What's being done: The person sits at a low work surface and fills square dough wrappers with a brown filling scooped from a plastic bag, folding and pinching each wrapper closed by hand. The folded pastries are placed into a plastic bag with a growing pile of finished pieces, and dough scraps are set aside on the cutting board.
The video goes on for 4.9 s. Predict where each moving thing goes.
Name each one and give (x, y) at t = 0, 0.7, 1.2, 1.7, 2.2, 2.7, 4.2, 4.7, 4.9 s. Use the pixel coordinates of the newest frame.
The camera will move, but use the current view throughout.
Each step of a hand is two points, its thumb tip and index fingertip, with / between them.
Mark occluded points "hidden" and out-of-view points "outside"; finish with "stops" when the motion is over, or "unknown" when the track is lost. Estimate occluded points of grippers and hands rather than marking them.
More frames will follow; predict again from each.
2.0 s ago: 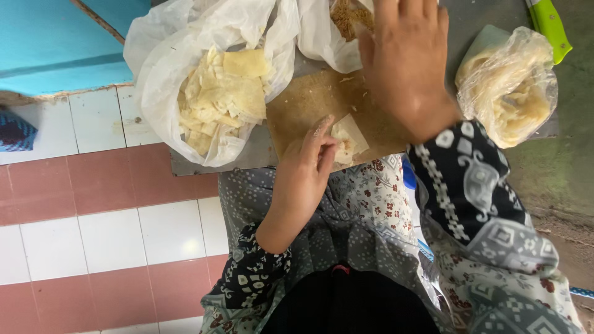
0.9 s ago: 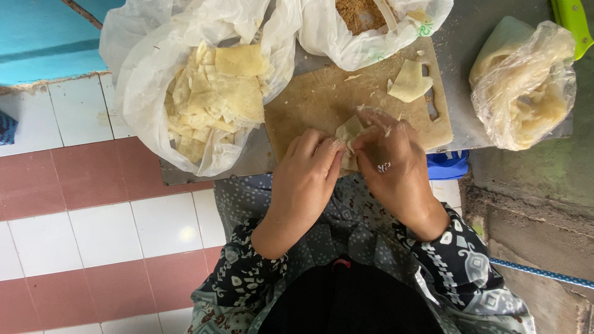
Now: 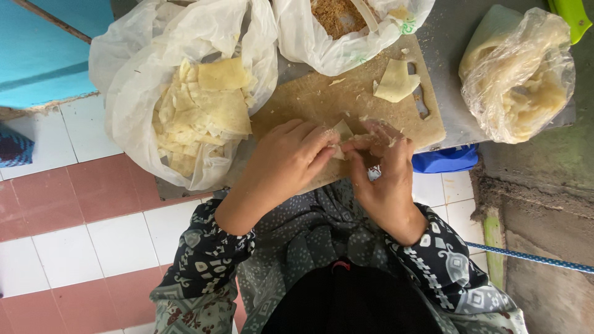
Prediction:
pale square dough wrapper: (342, 139) (331, 132) (338, 136) (333, 139) (338, 134) (335, 137) (300, 125) hidden hidden
left hand: (331, 150)/(327, 144) (322, 144)/(316, 137) (329, 151)/(336, 126) (330, 149)/(336, 120) (330, 145)/(339, 109) (330, 143)/(337, 100) (136, 143)/(51, 134) (146, 146)/(100, 125) (165, 140)/(134, 121)
right hand: (354, 151)/(374, 127) (336, 147)/(355, 117) (342, 150)/(359, 121) (340, 145)/(355, 122) (341, 144)/(355, 117) (338, 145)/(352, 123) (309, 125)/(301, 94) outside (212, 79)/(151, 9)

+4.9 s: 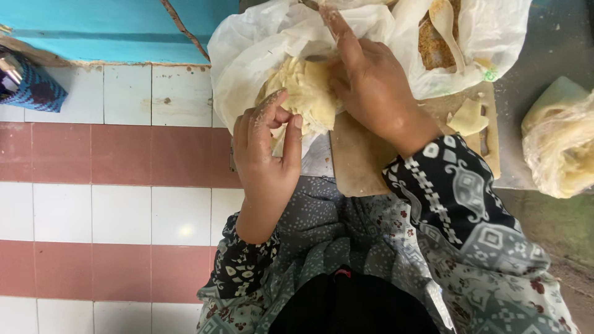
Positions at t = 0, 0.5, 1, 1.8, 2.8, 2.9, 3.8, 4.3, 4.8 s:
yellowish dough wrapper: (320, 72) (337, 68) (397, 85) (408, 154) (390, 160) (389, 160) (398, 158) stops
cream plastic spoon: (446, 30) (446, 30) (446, 30) (446, 30) (446, 30) (446, 30) (446, 30) (457, 24) (456, 56)
left hand: (295, 118)/(283, 95) (325, 102)/(321, 79) (328, 85)/(330, 58) (420, 189)/(427, 167) (381, 161)/(373, 146) (380, 161)/(372, 150) (377, 164)/(363, 167) (381, 164)/(375, 159) (377, 165)/(377, 152)
right hand: (336, 77)/(331, 7) (359, 69)/outside (425, 86)/(441, 29) outside (416, 168)/(401, 139) (422, 168)/(404, 136) (457, 167)/(435, 136) (482, 49)/(481, 41) (500, 65)/(496, 64)

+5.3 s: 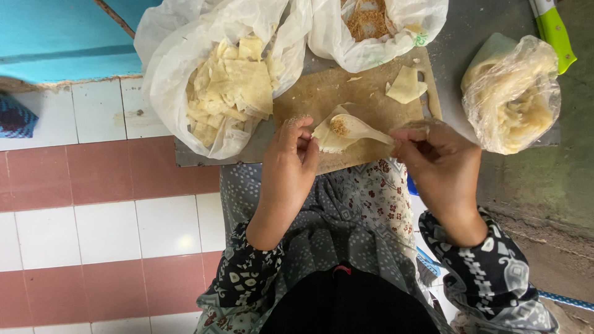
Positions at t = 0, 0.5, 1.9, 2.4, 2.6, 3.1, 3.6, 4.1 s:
cream plastic spoon: (357, 130) (344, 149) (351, 9) stops
left hand: (314, 142)/(309, 120) (319, 141)/(310, 114) (328, 141)/(325, 133) (327, 158)/(324, 139) (328, 142)/(321, 137) (325, 136)/(322, 129) (325, 132)/(320, 129) (329, 134)/(326, 122)
right hand: (399, 141)/(398, 134) (369, 196)/(364, 185) (349, 151)/(343, 132) (348, 143)/(352, 134) (348, 136)/(354, 133) (340, 142)/(344, 131) (343, 143)/(344, 134) (340, 140)/(343, 124)

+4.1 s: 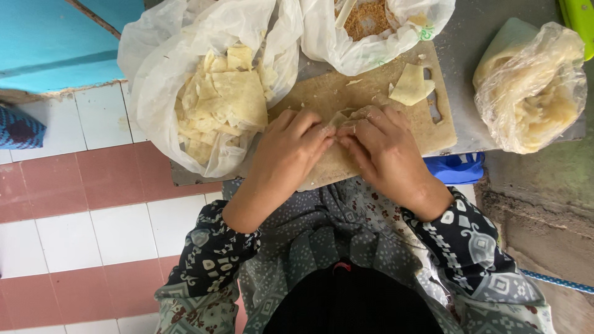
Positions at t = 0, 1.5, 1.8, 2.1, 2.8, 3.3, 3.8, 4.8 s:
yellowish dough wrapper: (338, 124) (334, 121) (329, 110) hidden hidden hidden hidden hidden
torn dough wrapper: (239, 58) (239, 58) (239, 58) (239, 58) (248, 21) (332, 116) (351, 143) (287, 109)
angular dough scrap: (411, 85) (411, 85) (411, 85) (411, 85) (411, 85) (411, 85) (391, 111) (355, 156)
left hand: (329, 141)/(326, 129) (319, 134)/(325, 119) (276, 120)/(275, 100) (162, 157)/(157, 140) (238, 110)/(232, 95) (328, 127)/(322, 118) (347, 149)/(347, 115) (329, 133)/(353, 121)
right hand: (342, 147)/(344, 130) (343, 128)/(345, 104) (341, 122)/(332, 81) (333, 59)/(317, 9) (259, 19)/outside (352, 120)/(358, 74) (366, 124)/(366, 86) (390, 152)/(403, 99)

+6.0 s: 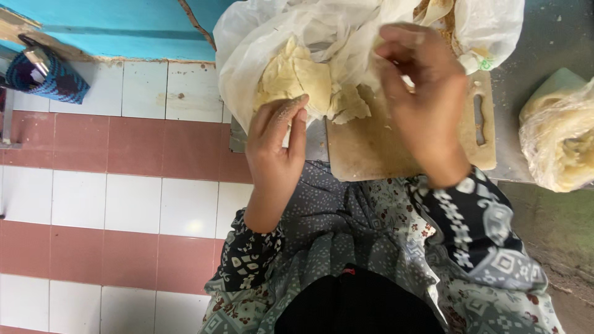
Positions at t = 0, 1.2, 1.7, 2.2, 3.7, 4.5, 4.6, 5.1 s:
pale fan-shaped dough wrapper: hidden (389, 87) (407, 146) (399, 164) (397, 141) stops
left hand: (311, 113)/(311, 97) (310, 74)/(308, 50) (400, 137)/(403, 132) (406, 146)/(417, 134) (371, 146)/(362, 140) (378, 148)/(373, 138) (378, 148)/(373, 138) (379, 150)/(370, 142)
right hand: (378, 64)/(380, 41) (417, 91)/(432, 63) (427, 154)/(460, 115) (549, 183)/(546, 175) (429, 148)/(408, 113) (414, 50)/(409, 7) (416, 52)/(409, 6) unknown

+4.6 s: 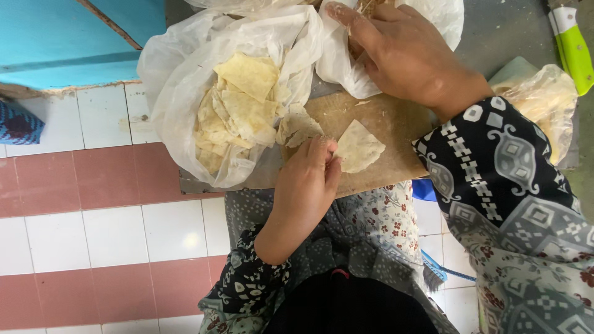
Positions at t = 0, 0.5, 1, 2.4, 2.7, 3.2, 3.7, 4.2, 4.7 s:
left hand: (338, 160)/(330, 151) (339, 161)/(328, 155) (334, 160)/(325, 158) (347, 158)/(343, 142) (348, 165)/(341, 149) (349, 165)/(343, 157) (339, 178)/(345, 161) (341, 179)/(349, 162) (342, 176)/(350, 156)

